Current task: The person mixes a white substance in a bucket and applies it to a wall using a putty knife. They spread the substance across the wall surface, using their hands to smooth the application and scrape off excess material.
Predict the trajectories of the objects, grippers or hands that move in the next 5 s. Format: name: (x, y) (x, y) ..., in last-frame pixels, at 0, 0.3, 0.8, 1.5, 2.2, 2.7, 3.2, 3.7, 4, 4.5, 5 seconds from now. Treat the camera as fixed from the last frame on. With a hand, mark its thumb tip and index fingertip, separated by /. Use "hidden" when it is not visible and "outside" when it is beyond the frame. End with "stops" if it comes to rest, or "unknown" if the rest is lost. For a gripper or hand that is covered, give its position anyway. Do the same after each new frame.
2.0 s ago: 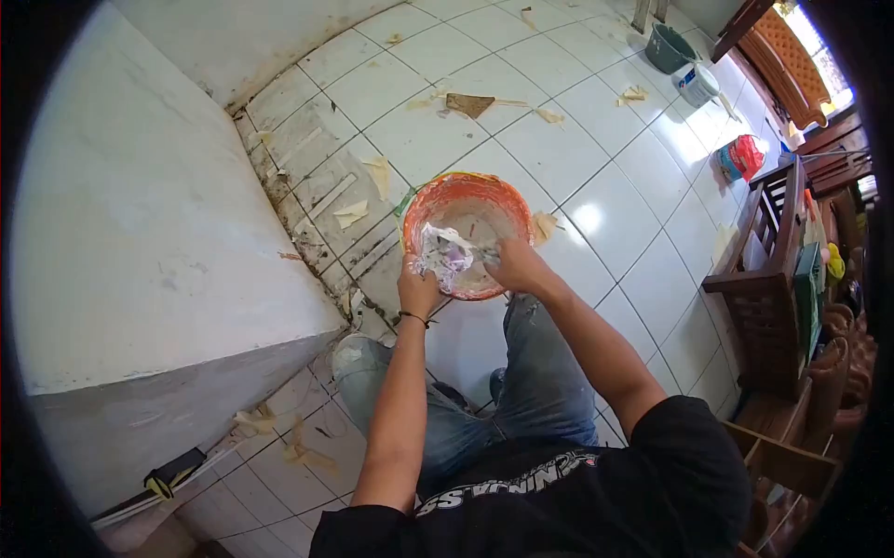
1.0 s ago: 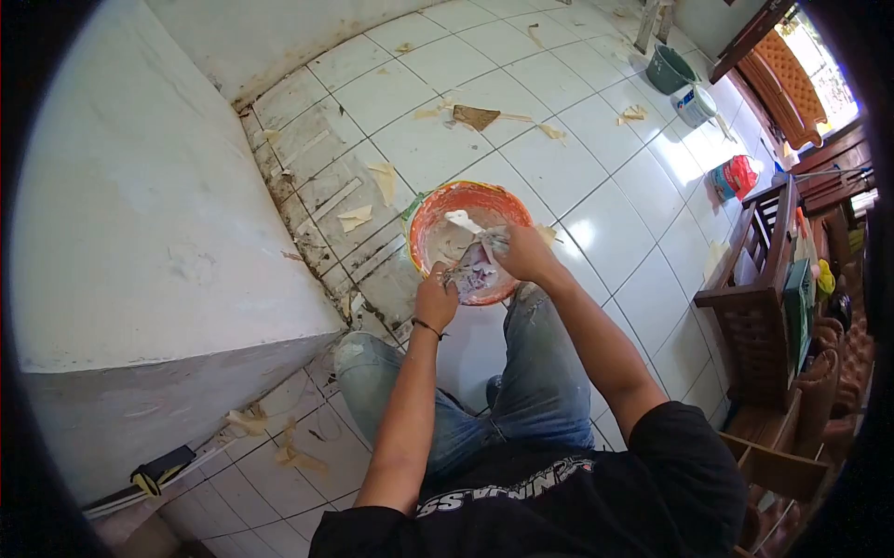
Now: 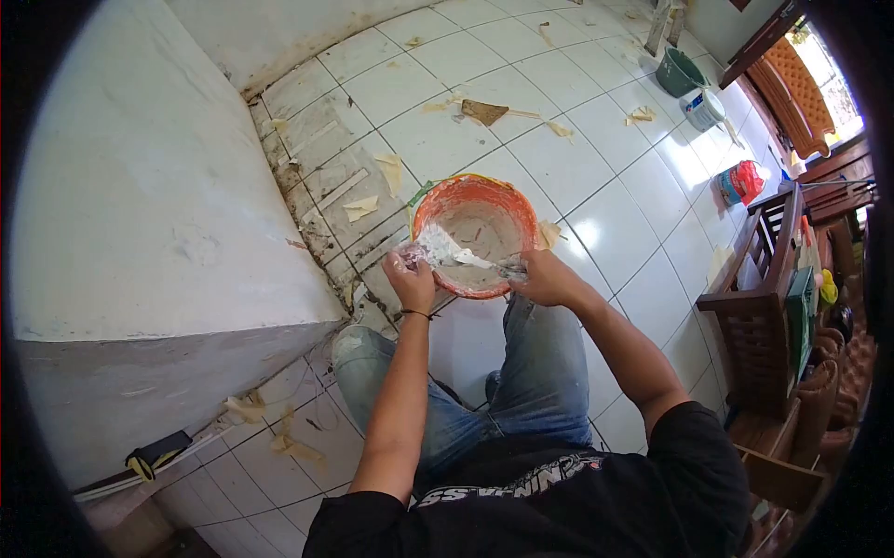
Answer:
wide flat putty scraper: (433, 246) (436, 241) (451, 258) (454, 257) (446, 237) (440, 229) (460, 234) (447, 233) (437, 243) (425, 258) (357, 342)
narrow putty knife with handle: (492, 266) (494, 272) (485, 262) (489, 236) (486, 245) (471, 285) (476, 249) (500, 252) (511, 267) (479, 255) (488, 247)
left hand: (414, 259)/(403, 250) (422, 253)/(417, 245) (436, 259)/(431, 252) (431, 264)/(427, 255) (438, 257)/(429, 242) (433, 252)/(425, 244) (458, 250)/(451, 244) (429, 252)/(423, 240) (422, 253)/(429, 248) (409, 253)/(446, 254) (350, 341)/(379, 327)
right hand: (515, 282)/(518, 271) (518, 293)/(520, 282) (504, 286)/(509, 275) (505, 255)/(511, 246) (497, 252)/(483, 248) (483, 289)/(466, 286) (472, 253)/(479, 250) (507, 271)/(515, 267) (526, 280)/(524, 272) (492, 262)/(498, 249) (387, 331)/(370, 331)

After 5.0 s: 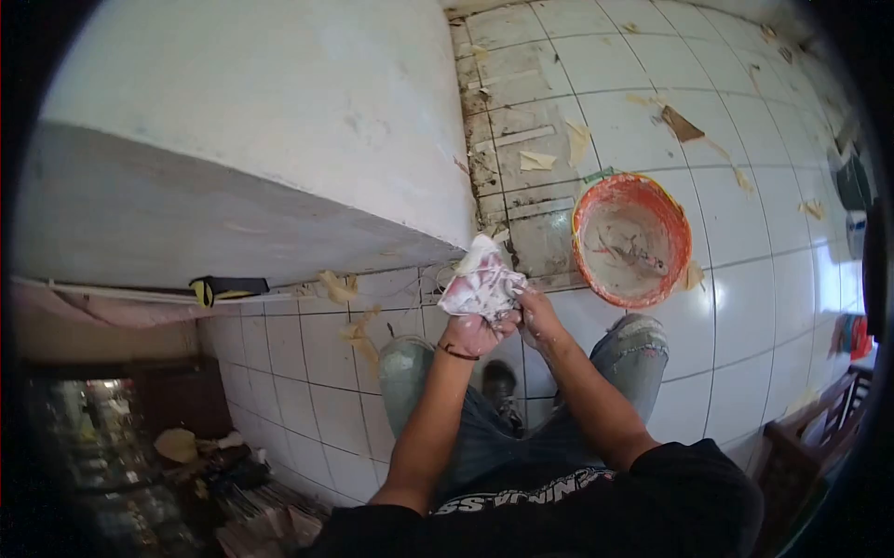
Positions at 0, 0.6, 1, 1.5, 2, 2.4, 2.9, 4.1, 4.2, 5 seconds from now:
wide flat putty scraper: (482, 280) (496, 266) (485, 262) (481, 280) (473, 241) (500, 222) (519, 236) (481, 294) (481, 299) (494, 258)
curled yellowish paper scrap: (338, 287) (338, 287) (338, 287) (338, 287) (338, 287) (338, 287) (338, 287) (396, 325) (396, 344) (412, 340)
left hand: (477, 276)/(511, 278) (195, 229)/(173, 232) (178, 208)/(162, 225) (177, 206)/(160, 228) (180, 214)/(160, 224) (190, 205)/(173, 212) (378, 257)/(331, 258) (390, 323)/(388, 321) (395, 342)/(388, 332) (343, 306)/(333, 282)
right hand: (514, 285)/(498, 277) (503, 275)/(504, 270) (476, 273)/(480, 271) (474, 283)/(481, 286) (469, 237)/(478, 247) (512, 211)/(508, 219) (537, 234)/(535, 245) (492, 292)/(488, 289) (492, 295)/(489, 289) (494, 255)/(499, 253)

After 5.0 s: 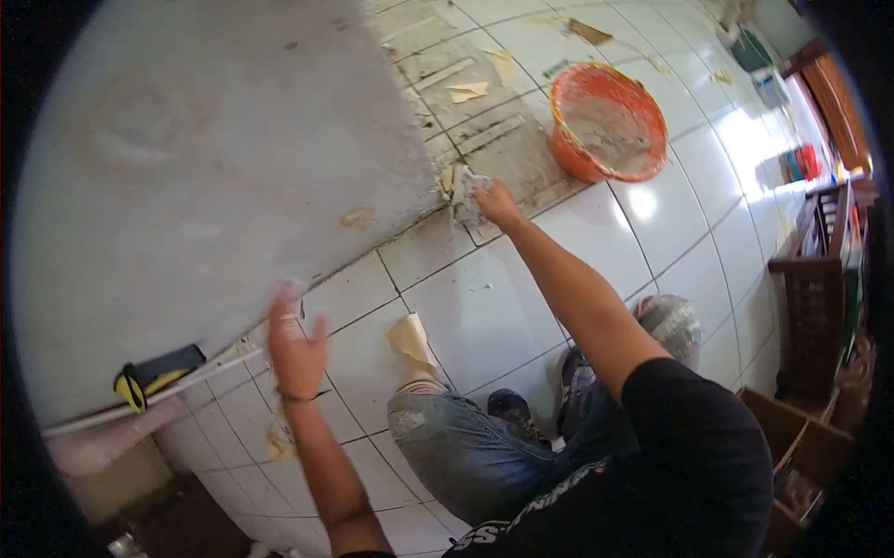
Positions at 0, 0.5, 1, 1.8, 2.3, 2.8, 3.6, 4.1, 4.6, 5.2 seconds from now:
wide flat putty scraper: (469, 197) (449, 178) (446, 144) (449, 215) (429, 208) (468, 196) (462, 132) (454, 206) (428, 202) (491, 160)
right hand: (471, 191)/(472, 189) (448, 173)/(452, 181) (437, 126)/(443, 139) (444, 215)/(447, 211) (423, 209)/(424, 200) (477, 191)/(479, 192) (464, 113)/(458, 130) (453, 211)/(447, 205) (418, 214)/(420, 195) (492, 188)/(490, 160)

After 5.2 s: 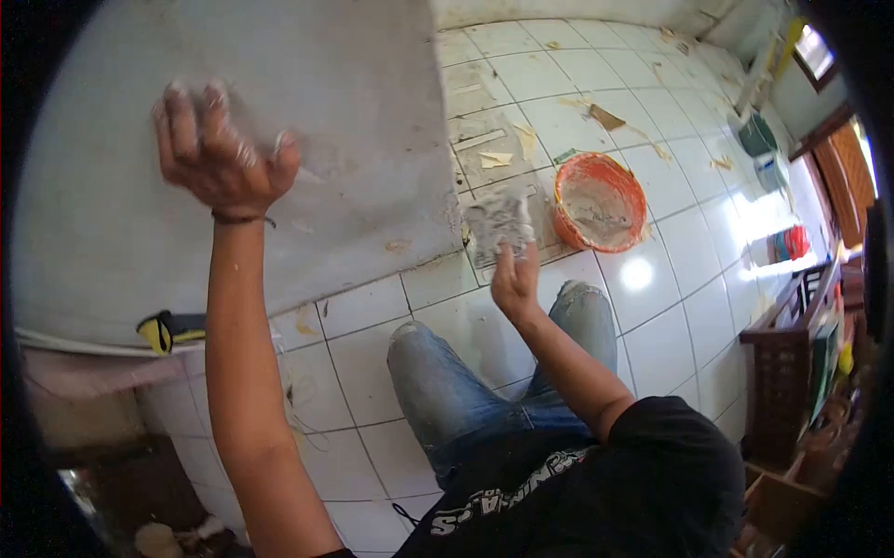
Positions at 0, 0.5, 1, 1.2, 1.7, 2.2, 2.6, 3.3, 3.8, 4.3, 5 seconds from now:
wide flat putty scraper: (499, 225) (482, 257) (486, 248) (464, 240) (393, 247) (444, 221) (455, 245) (469, 258) (451, 254) (448, 226) (403, 262)
left hand: (288, 124)/(218, 78) (260, 140)/(204, 86) (257, 139)/(207, 85) (264, 130)/(207, 84) (279, 123)/(223, 85) (281, 128)/(222, 87) (285, 123)/(225, 79) (282, 121)/(229, 86) (298, 133)/(240, 94) stops
right hand: (496, 242)/(499, 224) (505, 257)/(493, 238) (480, 268)/(488, 246) (454, 256)/(469, 232) (397, 277)/(406, 248) (425, 224)/(435, 215) (438, 265)/(457, 234) (455, 269)/(476, 251) (433, 265)/(455, 252) (424, 237)/(454, 223) (396, 286)/(406, 263)

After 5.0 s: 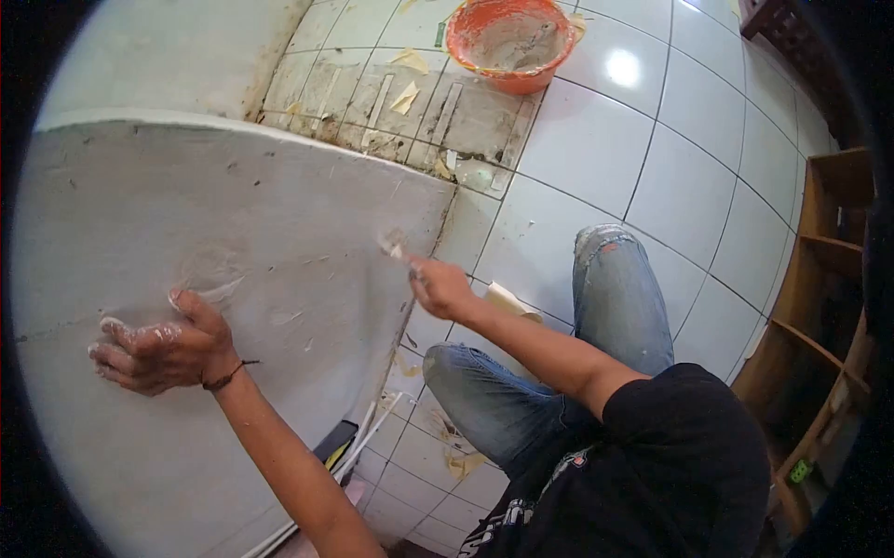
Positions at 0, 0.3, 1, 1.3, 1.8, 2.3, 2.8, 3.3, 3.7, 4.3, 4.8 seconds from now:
wide flat putty scraper: (400, 254) (350, 217) (430, 200) (414, 256) (485, 186) (472, 233) (486, 256) (492, 249) (487, 240) (480, 225) (472, 225)
narrow putty knife with handle: (531, 40) (531, 40) (531, 40) (531, 40) (531, 40) (531, 40) (531, 40) (560, 167) (601, 161) (572, 208) (546, 200)
orange bucket of putty: (510, 39) (510, 39) (510, 39) (510, 39) (510, 39) (510, 39) (534, 116) (535, 173) stops
left hand: (174, 285)/(112, 314) (172, 282)/(110, 311) (173, 283)/(109, 313) (173, 283)/(109, 310) (483, 247)/(458, 245) (470, 255)/(468, 269) (484, 273)/(477, 283) (473, 266)/(466, 263) (464, 257)/(459, 254) (459, 244)/(456, 232) (448, 241)/(450, 224)
right hand: (416, 279)/(403, 252) (347, 252)/(345, 215) (416, 223)/(416, 191) (420, 275)/(410, 252) (515, 187)/(504, 170) (527, 76)/(527, 55) (556, 174)/(557, 161) (575, 164)/(564, 159) (610, 168)/(609, 162) (588, 201)/(592, 195) (571, 198)/(568, 191)

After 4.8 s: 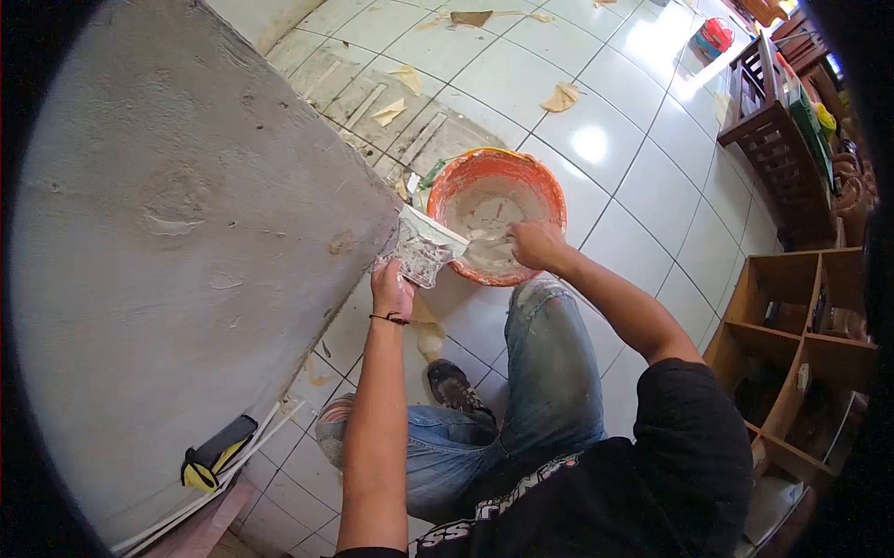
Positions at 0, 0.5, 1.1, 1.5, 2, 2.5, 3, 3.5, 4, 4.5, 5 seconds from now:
wide flat putty scraper: (425, 247) (447, 250) (450, 241) (478, 232) (497, 220) (436, 222) (348, 196) (342, 198) (299, 154) (288, 175) (198, 232)
narrow putty knife with handle: (500, 241) (513, 223) (527, 224) (518, 189) stops
left hand: (398, 256)/(403, 241) (420, 255)/(423, 244) (417, 245)/(426, 232) (458, 254)/(465, 239) (401, 251)/(397, 245) (114, 285)/(77, 296) (119, 266)/(70, 285) (114, 274)/(65, 284) (115, 279)/(66, 287) (112, 284)/(65, 289) (111, 292)/(66, 293)
right hand: (521, 246)/(519, 239) (553, 244)/(542, 217) (558, 236)/(546, 217) (482, 269)/(493, 241) (513, 226)/(508, 218) (445, 237)/(447, 218) (327, 236)/(349, 196) (329, 227)/(347, 202) (280, 197)/(311, 157) (290, 200)/(311, 165) (190, 276)/(187, 229)

